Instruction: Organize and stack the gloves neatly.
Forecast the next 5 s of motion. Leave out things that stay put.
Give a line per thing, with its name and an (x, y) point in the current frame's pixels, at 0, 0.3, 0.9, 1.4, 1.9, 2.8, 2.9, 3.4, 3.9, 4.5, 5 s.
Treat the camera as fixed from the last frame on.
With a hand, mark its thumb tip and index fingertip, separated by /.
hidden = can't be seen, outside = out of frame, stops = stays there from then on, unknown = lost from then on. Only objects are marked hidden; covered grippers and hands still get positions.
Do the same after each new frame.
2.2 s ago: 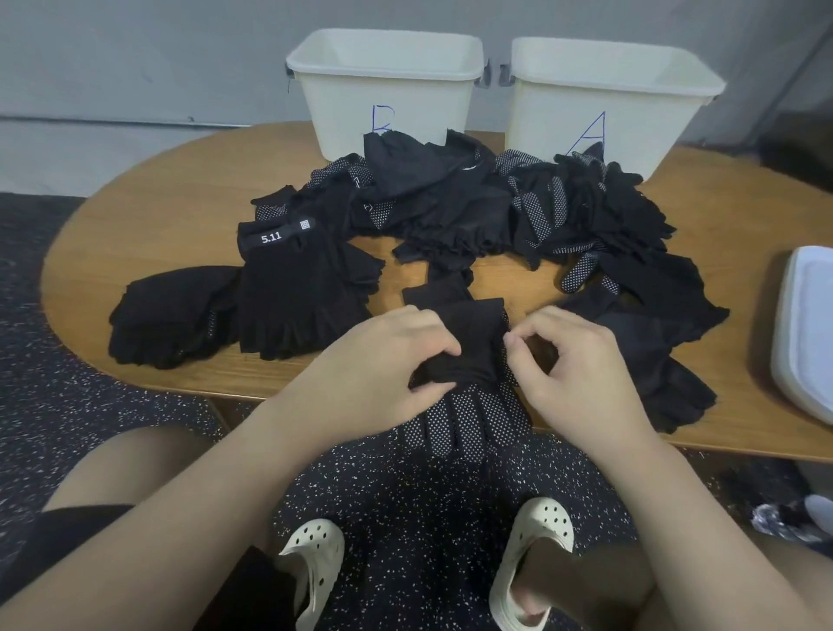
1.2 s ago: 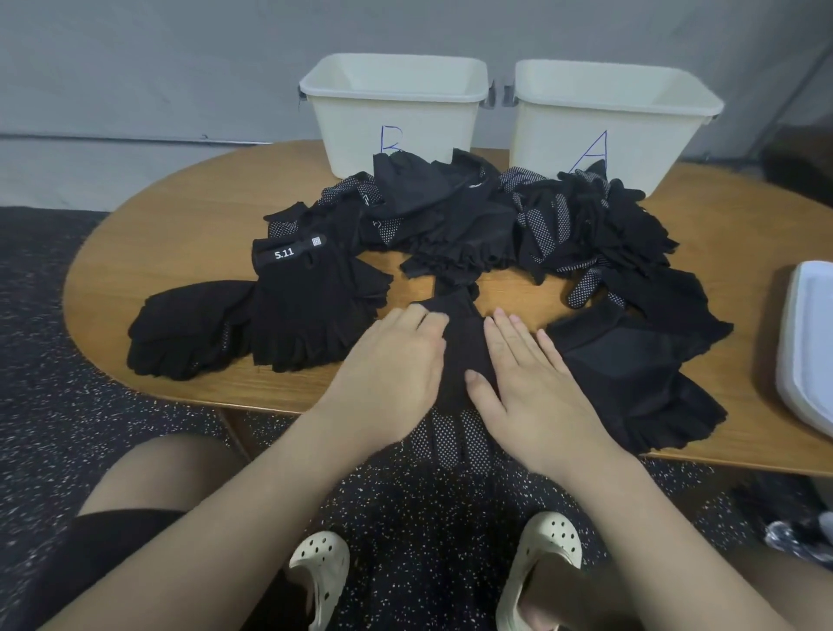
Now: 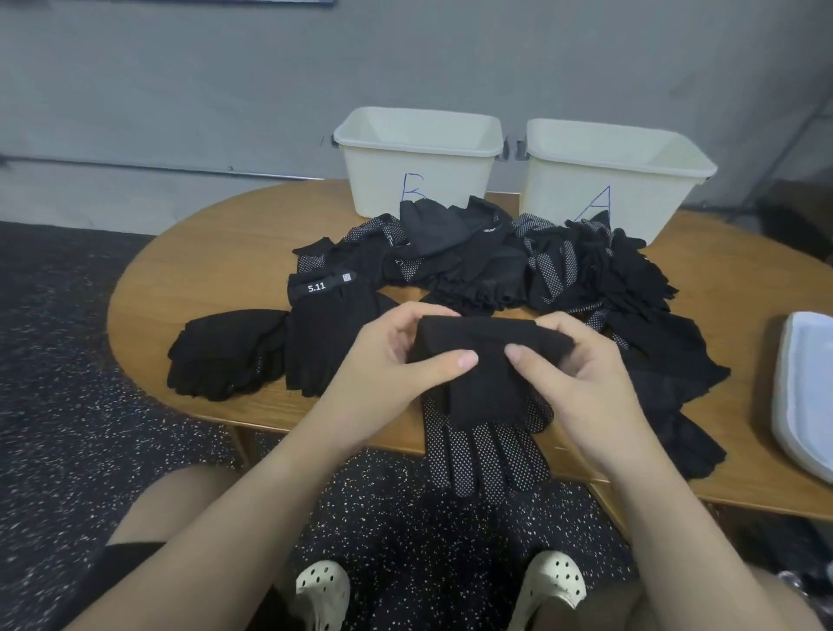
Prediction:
black knit glove with grip dots: (489, 364) (384, 342) (235, 333) (248, 336) (257, 343) (251, 345) (251, 345) (228, 349) stops
black knit glove with grip dots and white logo: (553, 271) (553, 271) (553, 271) (553, 271) (553, 271) (553, 271) (553, 271) (553, 271) (553, 271) (553, 271) (572, 265)
left hand: (465, 360)/(458, 329) (346, 326)/(352, 302) (177, 319)/(179, 312) (186, 322)/(176, 313) (187, 324)/(168, 307) (205, 340)/(205, 301) (209, 325)/(205, 287) (438, 384)/(447, 355) (520, 399)/(512, 347) (523, 409)/(523, 352) (521, 413)/(519, 355)
right hand: (508, 350)/(512, 346) (395, 323)/(392, 310) (239, 322)/(248, 333) (245, 330)/(264, 339) (263, 324)/(281, 310) (238, 355)/(235, 310) (234, 337)/(231, 299) (498, 355)/(484, 344) (577, 304)/(586, 273) (572, 313)/(571, 311) (589, 297)/(582, 303)

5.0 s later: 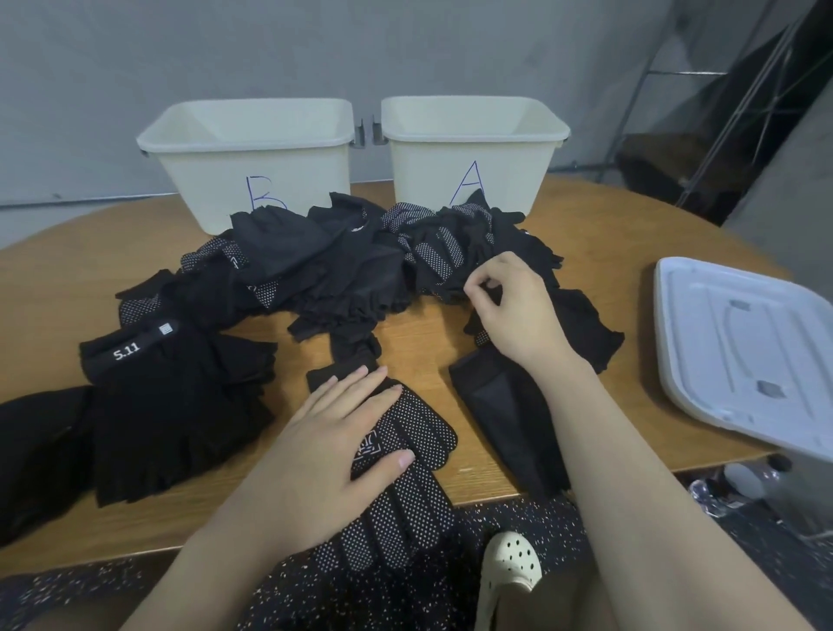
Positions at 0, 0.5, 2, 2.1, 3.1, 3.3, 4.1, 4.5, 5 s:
black knit glove with grip dots and white logo: (449, 254) (441, 281) (318, 343) (321, 366) (282, 455) (257, 461) (307, 474) (269, 566) (339, 462)
left hand: (410, 448)/(406, 373) (413, 448)/(405, 373) (288, 363)/(330, 353) (278, 377)/(309, 368) (255, 395)/(255, 348) (231, 380)/(217, 323) (228, 369)/(267, 326) (275, 430)/(249, 460) (308, 398)/(304, 411)
right hand: (472, 287)/(467, 294) (450, 318)/(448, 308) (355, 303)/(355, 305) (372, 321)/(369, 320) (328, 400)/(330, 413) (333, 395)/(334, 386) (336, 383)/(339, 424) (341, 414)/(351, 479) (371, 385)/(379, 402)

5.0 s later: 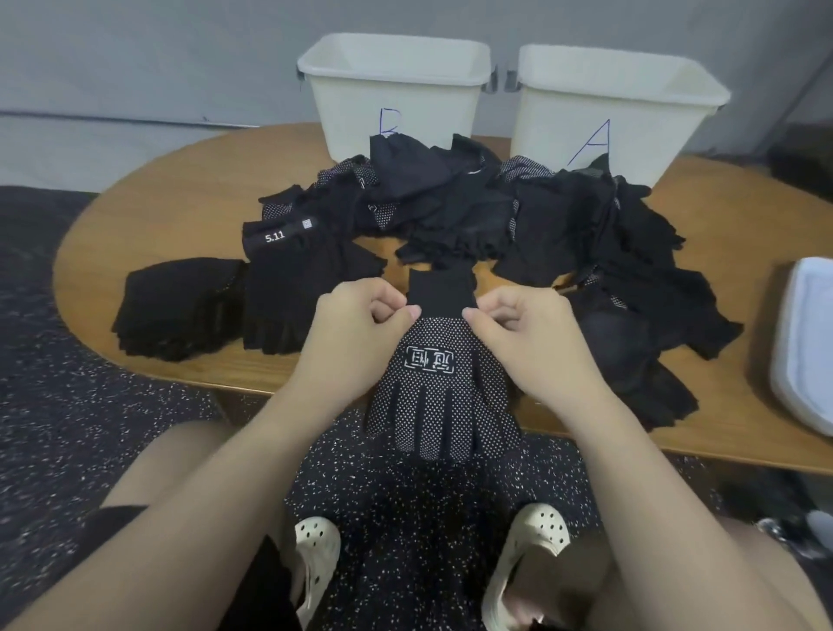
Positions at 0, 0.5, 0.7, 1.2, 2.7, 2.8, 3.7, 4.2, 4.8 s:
black knit glove with grip dots and white logo: (436, 358) (446, 363) (460, 368) (455, 367) (442, 367) stops
black knit glove with grip dots: (677, 306) (677, 306) (677, 306) (677, 306) (692, 267) (705, 251) (493, 280) (422, 280) (405, 343)
left hand: (412, 306)/(407, 316) (425, 337)/(416, 294) (469, 381)/(459, 307) (472, 396)/(448, 302) (600, 394)/(602, 363) (596, 389)/(598, 363) (480, 332)/(454, 238) (389, 296)/(388, 278) (357, 345)/(373, 274)
right hand: (469, 308)/(472, 326) (469, 320)/(469, 327) (466, 323)/(472, 314) (474, 367)/(464, 316) (714, 270)/(697, 268) (730, 261)/(713, 257) (524, 256)/(495, 257) (472, 266)/(458, 290) (431, 301)/(415, 297)

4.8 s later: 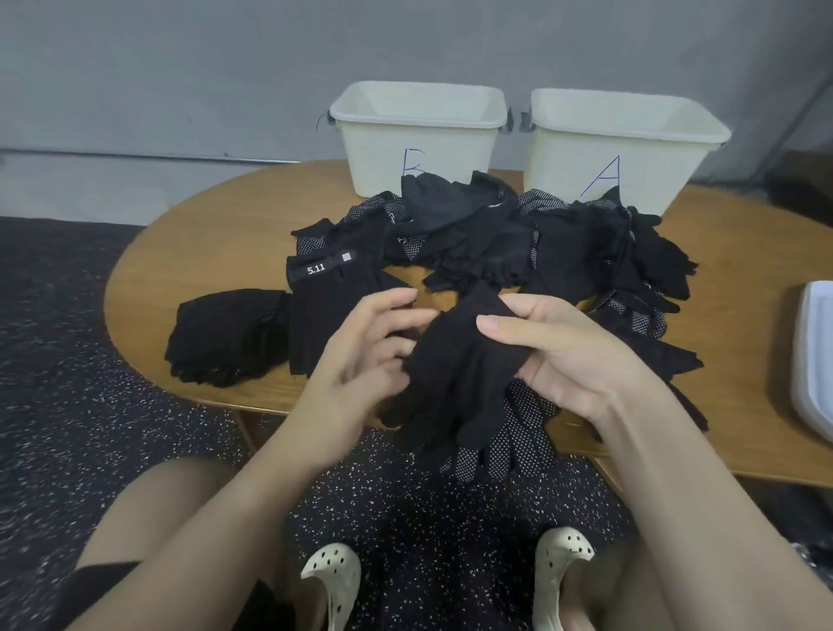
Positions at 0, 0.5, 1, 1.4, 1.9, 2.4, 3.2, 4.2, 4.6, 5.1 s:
black knit glove with grip dots: (458, 368) (463, 382) (469, 383) (472, 381) (470, 383) (469, 388) (483, 391) (476, 389) (478, 389) (488, 381)
left hand: (408, 370)/(418, 304) (444, 336)/(441, 337) (443, 332)/(438, 348) (441, 334)/(438, 348) (436, 331)/(437, 334) (434, 335)/(433, 341) (486, 389)/(483, 328) (463, 334)/(465, 306) (464, 342)/(463, 323) (470, 336)/(463, 303)
right hand: (474, 328)/(454, 325) (487, 360)/(475, 362) (495, 339)/(526, 361) (492, 337)/(517, 358) (491, 340)/(530, 358) (497, 343)/(514, 358) (500, 350)/(504, 342) (504, 356)/(508, 346) (490, 338)/(499, 326) (494, 331)/(502, 326)

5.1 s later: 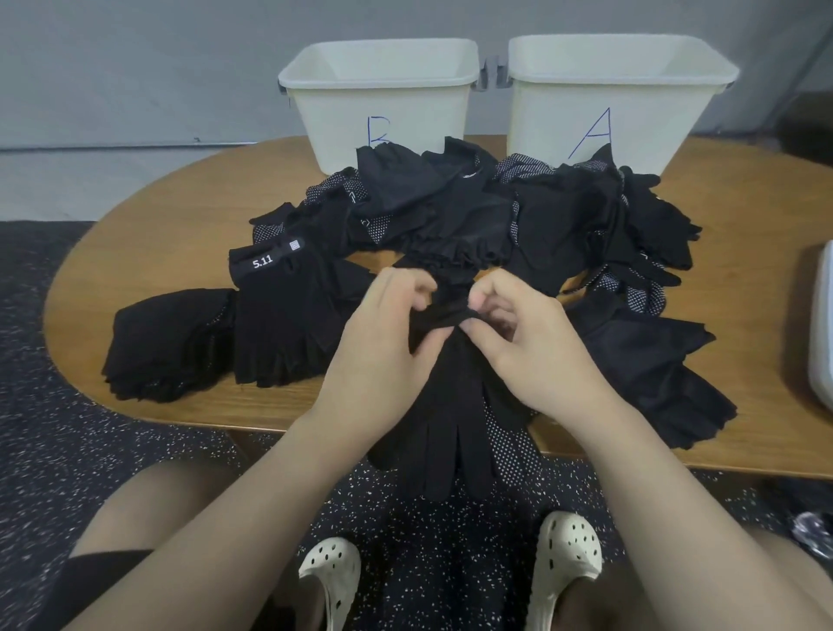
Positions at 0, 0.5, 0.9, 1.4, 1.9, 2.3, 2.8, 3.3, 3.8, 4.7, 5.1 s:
black knit glove with grip dots: (453, 384) (458, 360) (437, 366) (449, 363) (452, 356) (444, 369) (444, 348) (442, 366) (458, 374) (441, 381) (454, 381)
left hand: (439, 328)/(428, 292) (449, 281)/(452, 276) (438, 290)/(446, 281) (440, 290)/(442, 282) (438, 292)/(442, 284) (437, 295)/(441, 286) (438, 261)/(446, 246) (425, 336)/(438, 317) (429, 400)/(443, 380) (419, 400)/(414, 330) (435, 359)/(440, 320)
right hand: (465, 322)/(474, 316) (485, 303)/(502, 272) (439, 386)/(431, 344) (432, 470)/(391, 422) (416, 466)/(393, 402) (424, 511)/(403, 488) (461, 419)/(451, 397) (475, 388)/(464, 375) (501, 374)/(494, 382) (452, 411)/(470, 335) (473, 360)/(479, 312)

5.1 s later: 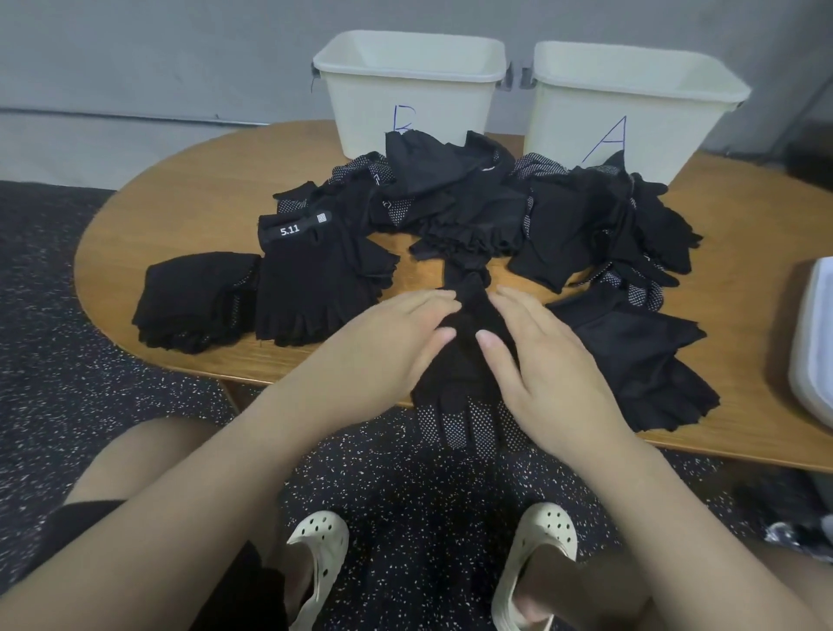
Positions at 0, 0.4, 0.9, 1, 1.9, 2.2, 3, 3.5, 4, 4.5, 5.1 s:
black knit glove with grip dots: (465, 351) (471, 339) (461, 325) (441, 306) (184, 276) (185, 280) (191, 287) stops
black 5.11 fingerless glove: (427, 163) (427, 163) (427, 163) (427, 163) (427, 163) (427, 163) (427, 163) (427, 163) (421, 163) (441, 152) (520, 269)
left hand: (448, 332)/(454, 299) (458, 337)/(456, 301) (442, 316)/(429, 304) (421, 312)/(424, 284) (138, 266)/(130, 270) (130, 265)/(124, 268) (157, 279)/(166, 252) (435, 337)/(451, 291) (460, 354)/(470, 298) (455, 352)/(468, 296) (468, 323)/(431, 238)
right hand: (484, 334)/(491, 293) (466, 344)/(468, 300) (480, 310)/(481, 310) (463, 293)/(461, 291) (199, 250)/(207, 239) (198, 257)/(209, 224) (186, 286)/(208, 251) (467, 228)/(464, 193) (437, 204)/(440, 159) (479, 123)/(465, 115) (544, 277)/(532, 247)

